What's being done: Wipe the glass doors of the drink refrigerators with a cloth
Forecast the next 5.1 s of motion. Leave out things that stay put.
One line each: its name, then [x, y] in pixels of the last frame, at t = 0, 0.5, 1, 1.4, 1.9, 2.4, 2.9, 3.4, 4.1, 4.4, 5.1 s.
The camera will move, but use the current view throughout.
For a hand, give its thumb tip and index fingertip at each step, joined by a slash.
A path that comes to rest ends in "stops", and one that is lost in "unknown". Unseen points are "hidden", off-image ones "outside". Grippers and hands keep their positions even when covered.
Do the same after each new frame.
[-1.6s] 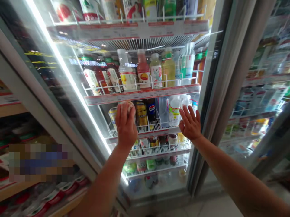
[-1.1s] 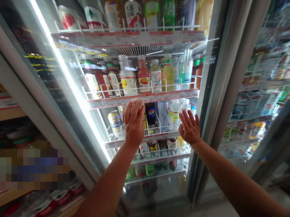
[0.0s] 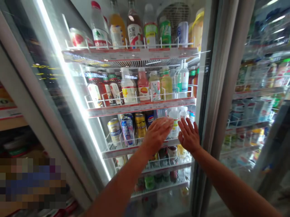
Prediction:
small pale cloth: [166, 122] [152, 119] [112, 118] [100, 135] [94, 148] [111, 135] [128, 133] [154, 130] [182, 136] [188, 134] [158, 124]
left hand: [166, 129]/[177, 122] [154, 128]/[164, 121] [120, 130]/[123, 120] [106, 146]/[112, 136] [103, 157]/[102, 150] [119, 146]/[118, 137] [132, 144]/[135, 133] [150, 148]/[147, 138] [117, 148]/[112, 140] stops

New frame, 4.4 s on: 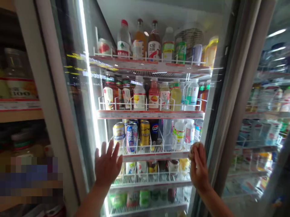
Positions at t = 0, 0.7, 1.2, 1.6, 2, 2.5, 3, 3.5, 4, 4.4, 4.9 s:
small pale cloth: [196, 148] [167, 133] [142, 138] [137, 138] [138, 139] [134, 139] [118, 149] [120, 161] [150, 149] [167, 151] [194, 144]
right hand: [193, 156]/[196, 147] [168, 147]/[164, 140] [145, 152]/[136, 144] [141, 154]/[131, 146] [142, 155]/[132, 146] [137, 152]/[126, 144] [119, 163]/[107, 154] [123, 172]/[113, 163] [153, 160]/[145, 151] [168, 158]/[165, 150] [191, 151]/[194, 143]

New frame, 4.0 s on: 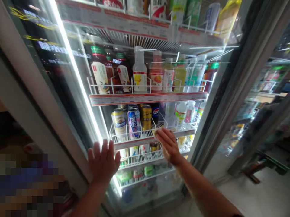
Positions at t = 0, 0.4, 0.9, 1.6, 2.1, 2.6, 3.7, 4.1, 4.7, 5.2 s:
small pale cloth: [160, 133] [176, 133] [200, 124] [198, 127] [159, 144] [142, 146] [157, 145] [173, 140] [213, 110] [183, 109]
left hand: [119, 151]/[113, 144] [119, 151]/[112, 144] [119, 152]/[110, 142] [117, 152]/[111, 144] [119, 153]/[113, 144] [118, 153]/[113, 143] [117, 153]/[111, 144] [115, 153]/[108, 144] [114, 153]/[107, 143] [118, 151]/[112, 143]
right hand: [163, 142]/[158, 136] [176, 139]/[175, 132] [196, 130]/[202, 123] [193, 133]/[200, 127] [164, 150]/[156, 144] [149, 155]/[136, 150] [162, 152]/[154, 147] [177, 146]/[172, 141] [208, 120]/[214, 112] [182, 118]/[184, 108]

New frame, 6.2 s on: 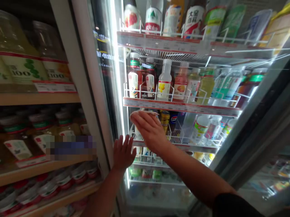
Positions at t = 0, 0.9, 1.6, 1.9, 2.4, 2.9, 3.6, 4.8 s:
small pale cloth: [140, 116] [165, 96] [236, 95] [244, 103] [238, 64] [145, 88] [149, 121] [176, 76]
left hand: [135, 147]/[132, 139] [134, 148]/[132, 139] [139, 135]/[137, 129] [141, 131]/[142, 121] [142, 131]/[142, 122] [142, 132]/[143, 123] [161, 139]/[164, 126] [173, 95]/[185, 81]
right hand: [140, 131]/[131, 121] [166, 113]/[159, 99] [228, 111]/[240, 99] [239, 116]/[247, 105] [228, 85]/[238, 60] [152, 97]/[133, 84] [172, 133]/[178, 118] [194, 137]/[202, 128]

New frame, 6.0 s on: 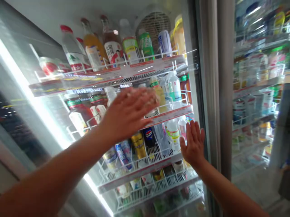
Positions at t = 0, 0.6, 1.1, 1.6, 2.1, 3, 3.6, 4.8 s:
small pale cloth: [144, 98] [125, 60] [142, 132] [99, 132] [62, 159] [107, 188] [119, 175] [156, 143]
left hand: [150, 117]/[157, 100] [150, 88]/[146, 67] [141, 148]/[152, 134] [111, 149]/[118, 135] [93, 171]/[83, 157] [119, 199]/[116, 183] [129, 187]/[130, 173] [169, 184]/[156, 167]
right hand: [181, 137]/[188, 125] [182, 137]/[189, 125] [181, 138]/[189, 126] [182, 139]/[189, 126] [183, 140]/[191, 127] [185, 142]/[193, 126] [184, 141]/[190, 127] [159, 166]/[152, 155]

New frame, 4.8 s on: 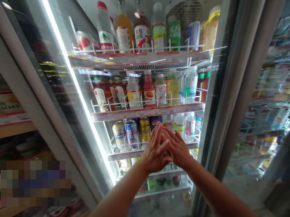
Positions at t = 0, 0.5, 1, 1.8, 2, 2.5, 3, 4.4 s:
small pale cloth: [167, 128] [169, 137] [185, 134] [189, 121] [176, 116] [165, 108] [143, 118] [109, 127]
left hand: [173, 161]/[168, 143] [118, 149]/[115, 139] [119, 149]/[115, 140] [120, 149]/[116, 140] [119, 148]/[117, 139] [119, 149]/[118, 139] [119, 149]/[117, 140] [117, 163]/[113, 155]
right hand: [164, 149]/[161, 137] [170, 144]/[165, 139] [185, 136]/[186, 129] [190, 123]/[191, 115] [178, 123]/[174, 117] [167, 117]/[162, 108] [151, 124]/[139, 116] [119, 135]/[98, 129]

